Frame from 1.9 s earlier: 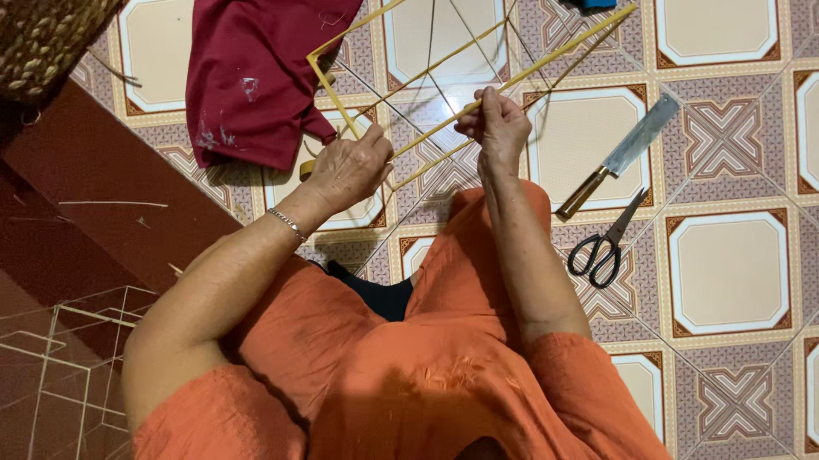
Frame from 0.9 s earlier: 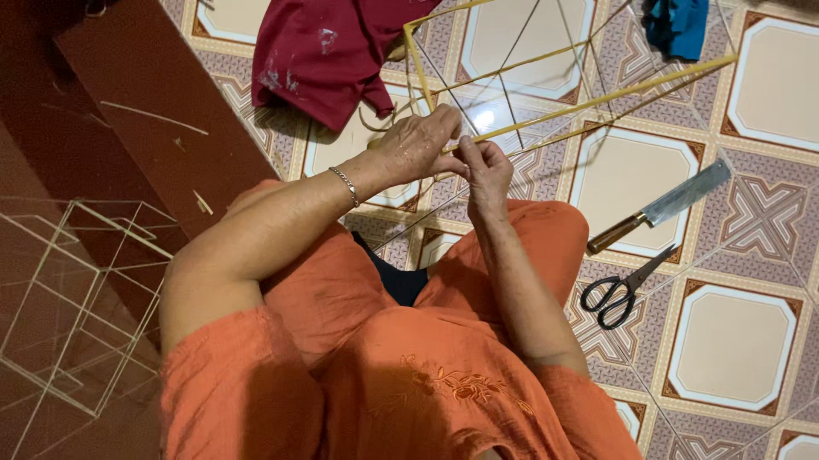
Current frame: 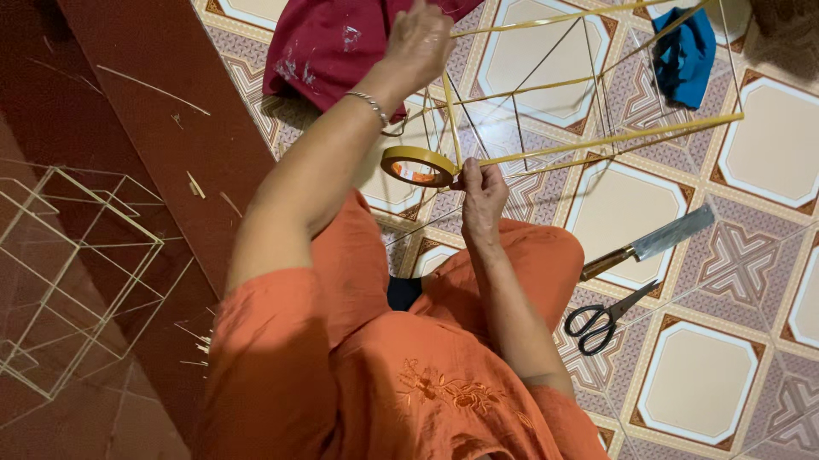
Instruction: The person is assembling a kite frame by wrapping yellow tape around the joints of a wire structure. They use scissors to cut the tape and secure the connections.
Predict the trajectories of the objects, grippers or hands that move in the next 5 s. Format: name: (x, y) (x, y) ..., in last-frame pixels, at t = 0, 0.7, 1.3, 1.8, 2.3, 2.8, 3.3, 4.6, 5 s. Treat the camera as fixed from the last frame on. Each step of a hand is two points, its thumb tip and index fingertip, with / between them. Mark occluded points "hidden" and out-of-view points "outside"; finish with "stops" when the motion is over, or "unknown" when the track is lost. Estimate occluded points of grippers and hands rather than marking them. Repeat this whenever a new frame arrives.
box-shaped stick frame with yellow taped edges: (582, 83) (585, 116) (551, 113) (560, 149) (401, 108) (495, 115) (564, 153) (597, 142) (590, 133)
roll of yellow tape: (418, 166) (450, 179) (439, 186) (438, 164) (331, 177) (395, 159) hidden (425, 178) (424, 178)
black-handled scissors: (608, 316) (608, 316) (608, 316) (608, 316) (608, 316) (608, 316) (608, 316) (645, 303) (498, 256)
left hand: (447, 42)/(443, 38) (517, 53)/(511, 55) (370, 82)/(374, 85) (297, 160)/(302, 160) (309, 182)/(305, 165) (412, 157)/(411, 146) (474, 163)/(468, 158) (462, 157)/(459, 154) (458, 156)/(451, 153)
right hand: (472, 162)/(465, 171) (496, 175)/(491, 186) (492, 176)/(487, 188) (493, 158)/(491, 166) (357, 145)/(358, 154) (430, 140)/(433, 140) (622, 270)/(618, 270) (658, 326)/(633, 304) (525, 276)/(489, 254)

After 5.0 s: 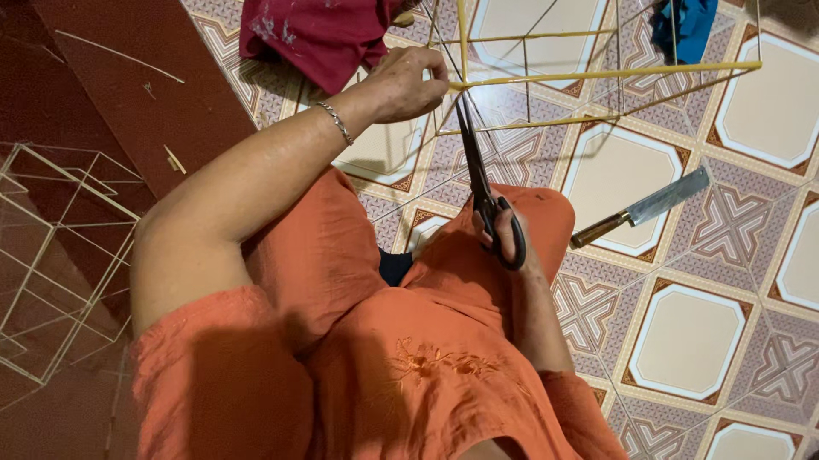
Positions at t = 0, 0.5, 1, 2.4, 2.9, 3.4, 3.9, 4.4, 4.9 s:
box-shaped stick frame with yellow taped edges: (582, 57) (579, 46) (580, 55) (596, 75) (562, 66) (590, 61) (588, 67) (630, 75) (627, 79)
roll of yellow tape: (406, 113) (404, 113) hidden (533, 111) (473, 36) (440, 58) (513, 114) (524, 125) (534, 135)
black-handled scissors: (484, 194) (468, 162) (431, 169) (404, 190) stops
left hand: (442, 87)/(435, 84) (438, 87)/(435, 87) (411, 96)/(411, 91) (551, 78)/(551, 75) outside outside (532, 89)/(534, 94) (566, 130)/(570, 123) (568, 145)/(576, 131)
right hand: (510, 213)/(475, 195) (484, 165)/(459, 160) (423, 183)/(436, 162) (431, 141)/(447, 142) (537, 126)/(519, 130) (758, 34)/(708, 41) (790, 62)/(744, 42) (579, 147)/(598, 132) (581, 144)/(587, 143)

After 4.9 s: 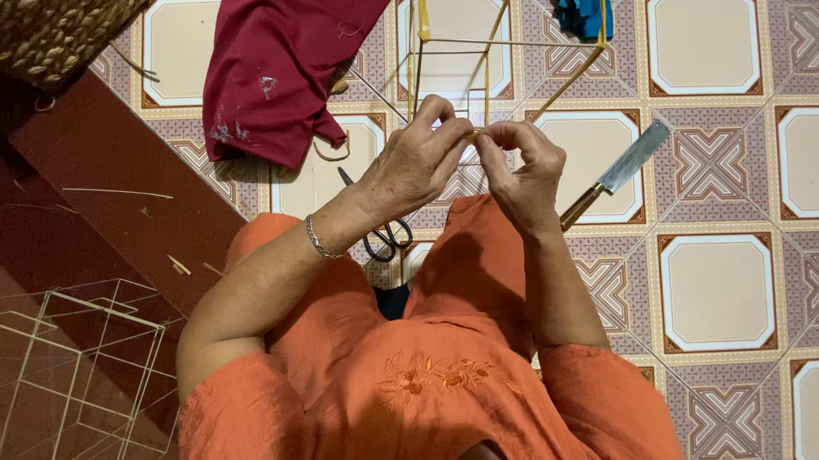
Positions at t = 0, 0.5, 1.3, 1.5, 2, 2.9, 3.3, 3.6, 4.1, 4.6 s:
box-shaped stick frame with yellow taped edges: (499, 70) (501, 69) (507, 67) (508, 65) (498, 61) (494, 69) (491, 61) (496, 59) (498, 79) (489, 89)
roll of yellow tape: (440, 145) (455, 149) (540, 101) (543, 89) (540, 123) (402, 83) (372, 82) (355, 82) (330, 82) (349, 77)
left hand: (467, 144)/(468, 130) (463, 183)/(458, 143) (548, 104)/(557, 93) (539, 90)/(549, 84) (537, 180)/(550, 138) (438, 55)/(425, 58) (410, 30)/(379, 27) (419, 30)/(419, 26) (440, 50)/(420, 60) (439, 56)/(435, 66)
right hand: (483, 137)/(487, 135) (516, 125)/(509, 128) (628, 68)/(623, 82) (626, 63)/(621, 70) (616, 51)/(634, 54) (607, 45)/(623, 49) (607, 46)/(624, 52) (599, 52)/(591, 50) (585, 55)/(592, 49) (597, 31)/(600, 39)

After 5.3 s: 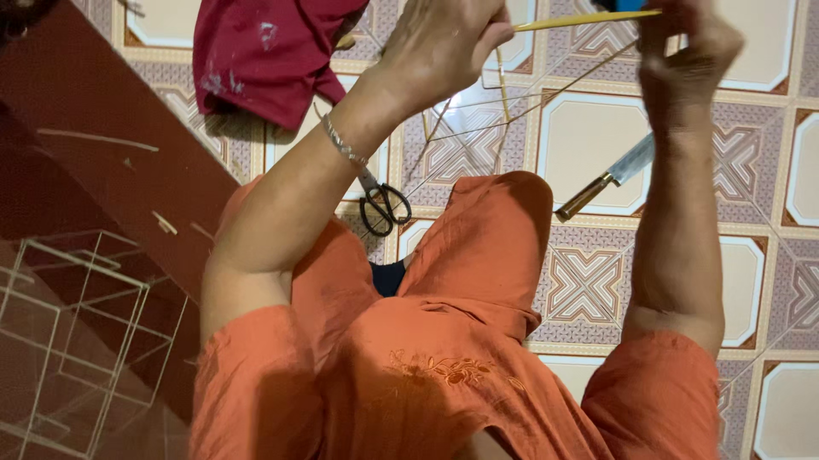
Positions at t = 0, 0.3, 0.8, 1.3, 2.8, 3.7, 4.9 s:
box-shaped stick frame with yellow taped edges: (531, 64) (529, 56) (538, 65) (533, 64) (535, 27) (520, 20) (520, 20)
roll of yellow tape: (369, 39) (368, 42) (408, 53) (447, 65) hidden (377, 121) (429, 83)
black-handled scissors: (375, 194) (375, 194) (375, 194) (374, 199) (502, 185) (455, 156) (367, 202)
left hand: (509, 32)/(493, 31) (485, 28)/(467, 24) (479, 37)/(461, 35) (455, 27)/(461, 11) (473, 51)/(458, 51) (420, 77)/(410, 85) (450, 80)/(443, 78)
right hand: (652, 5)/outside (617, 33)/(630, 27) (627, 104)/(627, 100) (379, 217)/(381, 210) (525, 210)/(490, 169) (463, 169)/(459, 146) (466, 129)/(463, 125)

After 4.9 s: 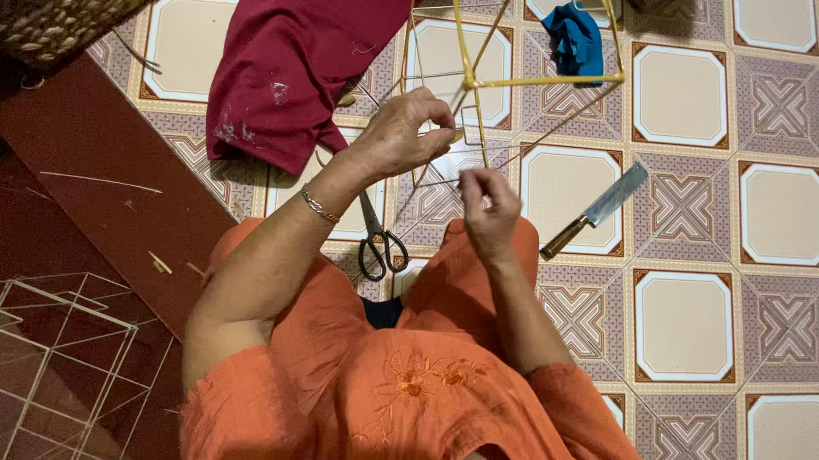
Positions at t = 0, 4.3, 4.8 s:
box-shaped stick frame with yellow taped edges: (512, 83) (510, 79) (527, 62)
roll of yellow tape: (435, 138) (433, 37) (448, 49)
left hand: (453, 135)/(447, 134) (433, 7)/(429, 20) (455, 13)/(450, 5)
right hand: (466, 176)/(463, 173) (402, 227)/(402, 220) (391, 256)/(395, 238)

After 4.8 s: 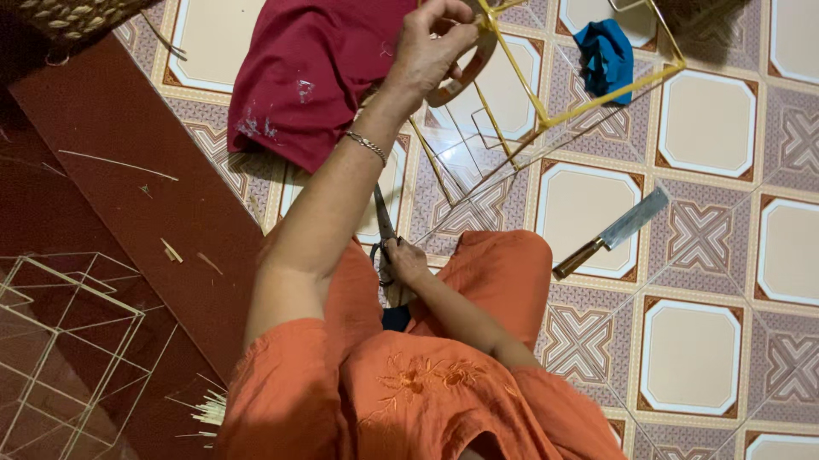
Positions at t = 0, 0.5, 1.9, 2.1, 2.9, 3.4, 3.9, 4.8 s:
box-shaped stick frame with yellow taped edges: (544, 89) (548, 82) (547, 72) (540, 62) (537, 45) (554, 74) (554, 74) (526, 110)
roll of yellow tape: (463, 64) (462, 80) (477, 68) (479, 65) (478, 73) (409, 124) (411, 113) (413, 90)
black-handled scissors: (388, 240) (396, 239) (577, 141) (584, 140) (587, 70) (509, 169) (390, 230) (391, 216)
left hand: (474, 28)/(469, 18) (483, 34)/(484, 31) (502, 16)/(497, 19) (502, 9)/(498, 13) (508, 14)/(503, 23) (448, 100)/(448, 93) (493, 167)/(493, 166) (438, 34)/(432, 39)
right hand: (387, 262)/(392, 244) (407, 253)/(418, 235) (629, 117)/(600, 173) (643, 105)/(616, 174) (613, 42)/(603, 78) (525, 171)/(524, 194) (379, 230)/(390, 212) (504, 185)/(503, 184)

